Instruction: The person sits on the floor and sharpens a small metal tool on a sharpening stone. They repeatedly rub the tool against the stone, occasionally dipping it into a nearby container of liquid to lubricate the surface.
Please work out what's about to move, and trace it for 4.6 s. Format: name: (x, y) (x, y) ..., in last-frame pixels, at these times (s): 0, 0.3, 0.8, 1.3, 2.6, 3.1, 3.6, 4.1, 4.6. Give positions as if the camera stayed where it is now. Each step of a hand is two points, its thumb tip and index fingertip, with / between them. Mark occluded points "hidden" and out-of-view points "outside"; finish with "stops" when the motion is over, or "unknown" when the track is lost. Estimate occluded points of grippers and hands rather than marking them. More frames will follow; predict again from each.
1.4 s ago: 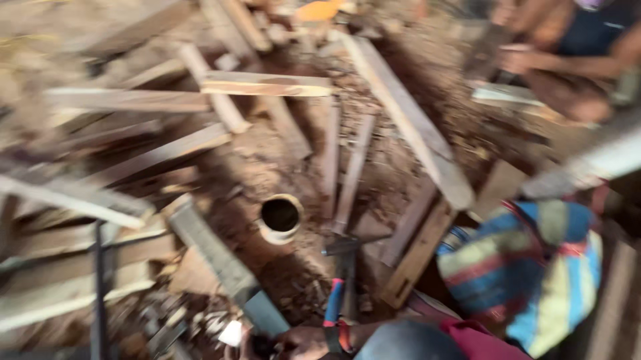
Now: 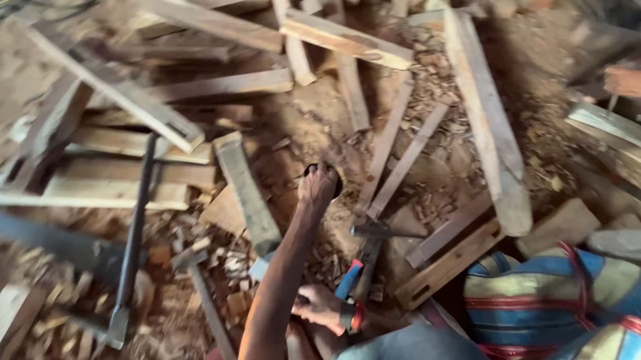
wide chisel with orange-red handle: (298, 298) (300, 304) (297, 308) (314, 281) (315, 287) (310, 287) (293, 303) (300, 304) (309, 304)
left hand: (332, 174)/(328, 173) (329, 189)/(331, 188) (305, 202)/(310, 200) (258, 280)/(255, 269) (191, 250)/(184, 246) (249, 272)/(240, 261) (260, 279)/(278, 266) (283, 296)/(308, 294) (295, 298)/(316, 296)
right hand: (288, 293)/(298, 301) (290, 299)/(299, 306) (285, 302)/(293, 307) (300, 280)/(299, 284) (299, 289)/(301, 291) (296, 297)/(297, 289) (299, 328)/(292, 295) (305, 267)/(301, 272) (294, 295)/(301, 283)

